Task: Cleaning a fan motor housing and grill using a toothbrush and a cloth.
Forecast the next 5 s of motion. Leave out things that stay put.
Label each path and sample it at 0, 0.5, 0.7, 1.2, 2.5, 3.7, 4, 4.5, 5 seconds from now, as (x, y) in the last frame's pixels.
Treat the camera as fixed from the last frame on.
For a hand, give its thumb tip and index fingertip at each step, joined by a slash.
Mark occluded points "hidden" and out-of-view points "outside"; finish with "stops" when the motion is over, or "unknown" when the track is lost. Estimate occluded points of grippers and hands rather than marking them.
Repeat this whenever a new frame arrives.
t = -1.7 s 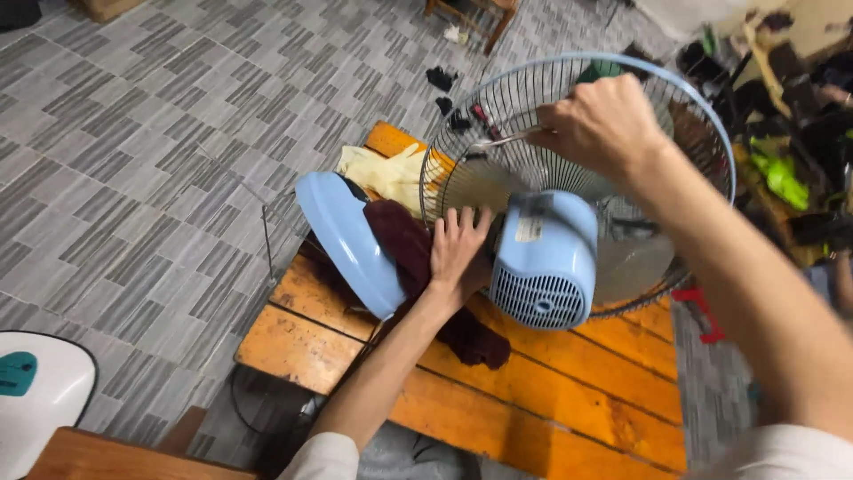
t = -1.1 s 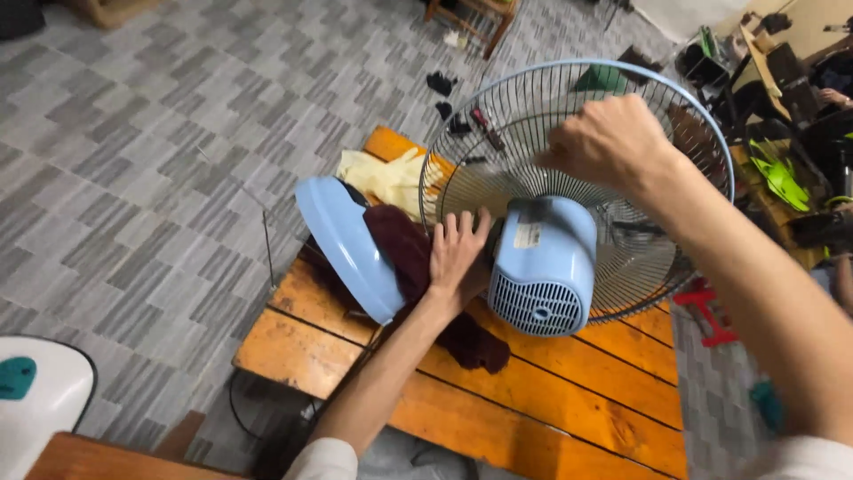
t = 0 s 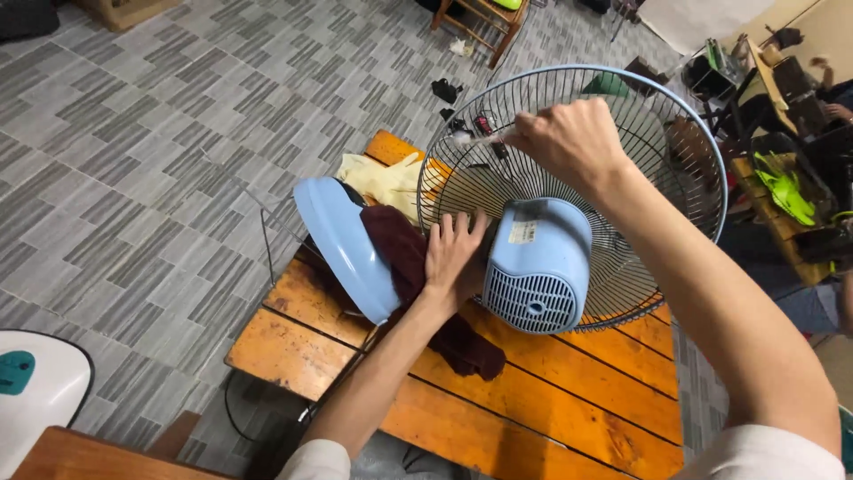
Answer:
light blue electric fan: (520, 232) (519, 239) (522, 235) (524, 232) (525, 226) (510, 219) (510, 221) (513, 212) (519, 223)
white and red toothbrush: (507, 132) (504, 129) (508, 152) (549, 183) (541, 148) (568, 148) (585, 135) (632, 158) (545, 152)
left hand: (470, 220)/(477, 214) (459, 227)/(478, 209) (460, 225)/(478, 211) (476, 218)/(478, 210) (475, 214)/(473, 204) (466, 229)/(471, 209) (463, 221)/(472, 211) (466, 240)/(475, 207) (460, 217)/(476, 204)
right hand: (511, 140)/(546, 136) (502, 144)/(563, 136) (503, 157)/(562, 141) (559, 183)/(591, 178) (535, 145)/(597, 152) (585, 142)/(619, 160) (597, 140)/(627, 145) (637, 163)/(662, 178) (543, 154)/(596, 147)

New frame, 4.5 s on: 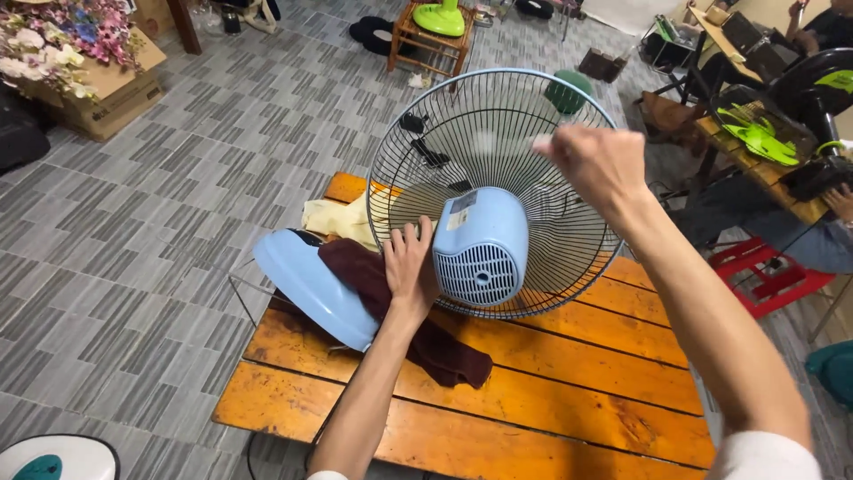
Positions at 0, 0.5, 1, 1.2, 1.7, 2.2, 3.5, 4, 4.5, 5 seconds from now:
light blue electric fan: (458, 219) (464, 227) (471, 231) (472, 227) (469, 227) (469, 226) (466, 227) (468, 227) (464, 228) (454, 223)
white and red toothbrush: (536, 144) (456, 157) (446, 166) (408, 158) (396, 174) (422, 181) (421, 178) (412, 179) (405, 176) (400, 186)
left hand: (423, 255)/(421, 222) (410, 235)/(420, 219) (414, 236)/(421, 221) (415, 232)/(421, 218) (416, 231)/(422, 219) (423, 226)/(423, 215) (421, 228)/(423, 225) (410, 235)/(422, 219) (412, 229)/(416, 221) (434, 253)/(412, 235)
right hand: (540, 147)/(568, 155) (454, 160)/(498, 142) (442, 174)/(483, 139) (405, 159)/(443, 140) (396, 173)/(429, 147) (421, 184)/(450, 154) (425, 171)/(468, 165) (415, 179)/(460, 172) (400, 184)/(444, 159) (398, 198)/(420, 156)

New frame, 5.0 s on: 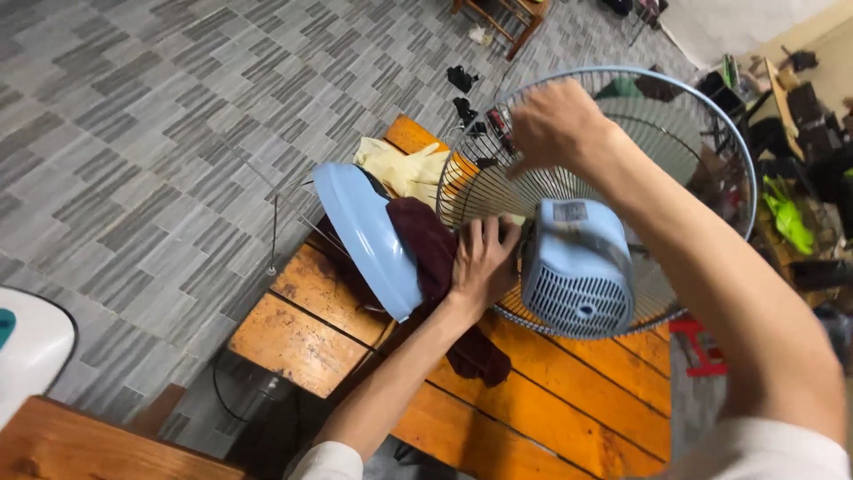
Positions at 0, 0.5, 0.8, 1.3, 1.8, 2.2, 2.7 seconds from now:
light blue electric fan: (554, 229) (555, 223) (555, 229) (557, 232) (548, 229) (549, 250) (510, 223)
white and red toothbrush: (513, 171) (490, 173) (503, 155) (573, 188) (774, 194) (520, 340) (504, 290)
maroon cloth: (436, 269) (436, 269) (436, 269) (436, 269) (436, 269) (478, 317) (439, 297)
left hand: (518, 251)/(503, 225) (496, 228)/(506, 216) (491, 223)/(504, 224) (490, 220)/(503, 220) (473, 233)/(506, 215) (510, 267)/(508, 257) (470, 268)/(476, 237)
right hand: (503, 181)/(553, 147) (483, 182)/(528, 154) (505, 157)/(560, 146) (579, 193)/(622, 173) (773, 219)/(736, 249) (521, 350)/(518, 347) (499, 308)/(493, 310)

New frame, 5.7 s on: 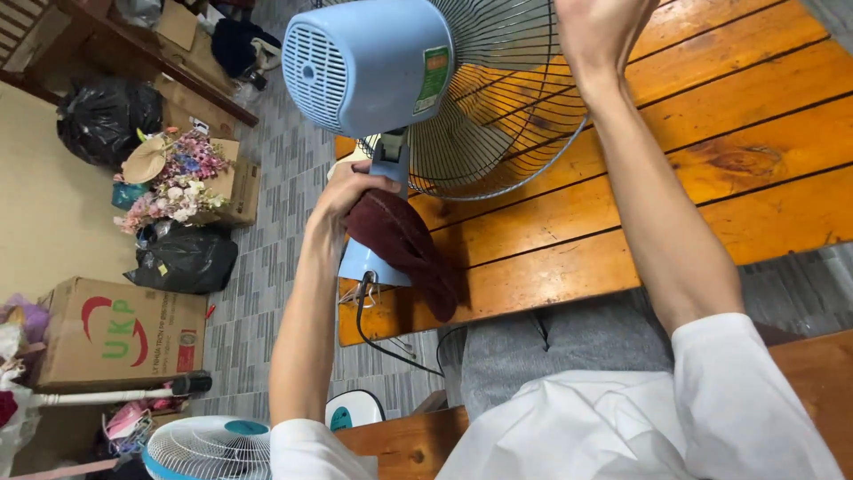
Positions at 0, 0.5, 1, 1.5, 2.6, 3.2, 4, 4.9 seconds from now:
light blue electric fan: (420, 107) (473, 104) (504, 110) (519, 120) (517, 120) (517, 120) (515, 126) (510, 117)
white and red toothbrush: hidden hidden (683, 57) (695, 79) (776, 133) (748, 160) stops
maroon cloth: (403, 243) (445, 231) (465, 212) (478, 206) (572, 206) (655, 217) (659, 214) (580, 202)
left hand: (402, 190)/(396, 178) (443, 173)/(426, 168) (469, 155)/(454, 164) (489, 148)/(464, 157) (666, 125)/(622, 108) (630, 218)/(615, 197) (463, 270)/(410, 238) (419, 245)/(359, 175)

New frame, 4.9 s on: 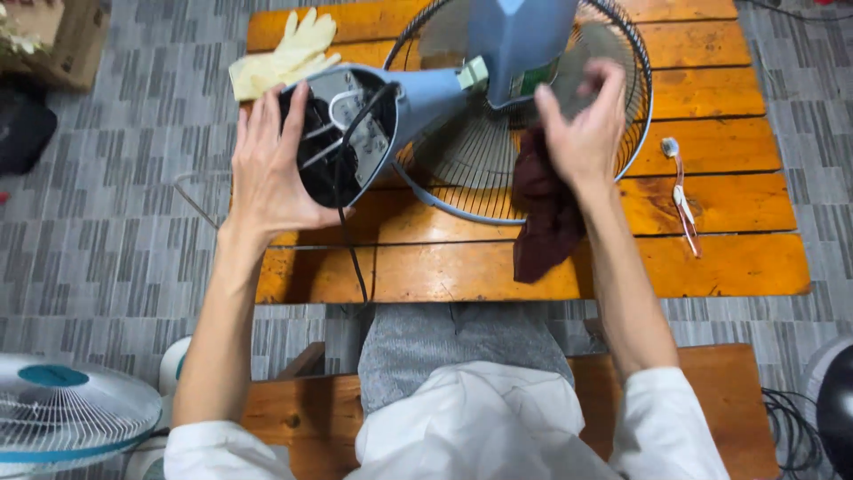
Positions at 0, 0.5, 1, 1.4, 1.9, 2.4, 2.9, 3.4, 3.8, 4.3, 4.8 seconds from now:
light blue electric fan: (493, 77) (485, 79) (486, 77) (485, 82) (476, 79) (478, 69) (474, 67) (478, 61) stops
maroon cloth: (546, 203) (539, 208) (539, 208) (539, 208) (539, 208) (539, 208) (531, 168) (467, 196) (460, 195) (553, 180) (500, 191)
left hand: (356, 204)/(296, 89) (336, 195)/(287, 56) (343, 200)/(284, 66) (353, 164)/(291, 45) (324, 121)/(292, 19) (332, 120)/(296, 13) (344, 140)/(272, 13) (351, 144)/(278, 21) (354, 145)/(276, 27) stops
right hand: (541, 88)/(585, 70) outside outside outside outside unknown

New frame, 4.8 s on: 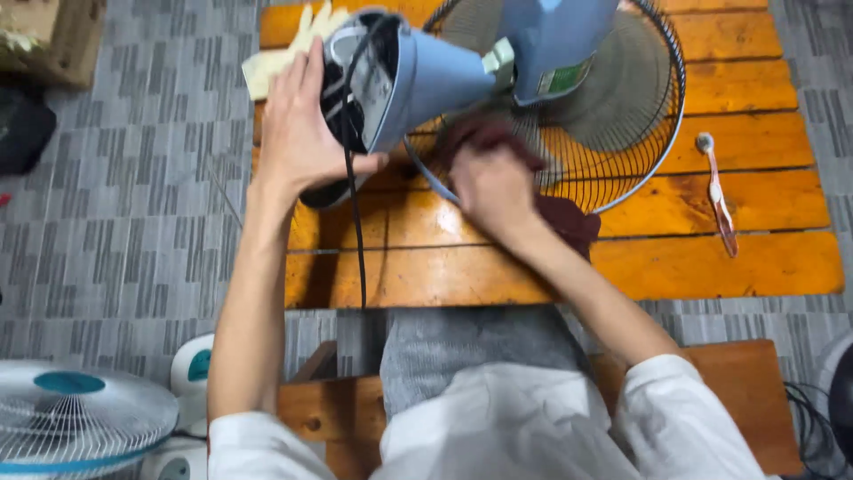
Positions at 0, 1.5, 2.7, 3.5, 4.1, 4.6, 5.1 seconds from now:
white and red toothbrush: (717, 195) (722, 194) (530, 156) (675, 133) (723, 189) (725, 214) (763, 233)
maroon cloth: (530, 193) (518, 236) (518, 236) (518, 236) (518, 236) (533, 237) (570, 246)
left hand: (384, 153)/(312, 33) (395, 157)/(311, 41) (413, 175)/(317, 60) (416, 179)/(321, 66) (412, 199)/(315, 74) (500, 260)/(495, 241) (563, 235)/(566, 231)
right hand: (468, 173)/(469, 173) (719, 217)/(730, 215) (552, 167)/(542, 145) (687, 164)/(683, 146) (724, 204)/(717, 202) (729, 228)/(734, 227) (566, 277)/(572, 260)

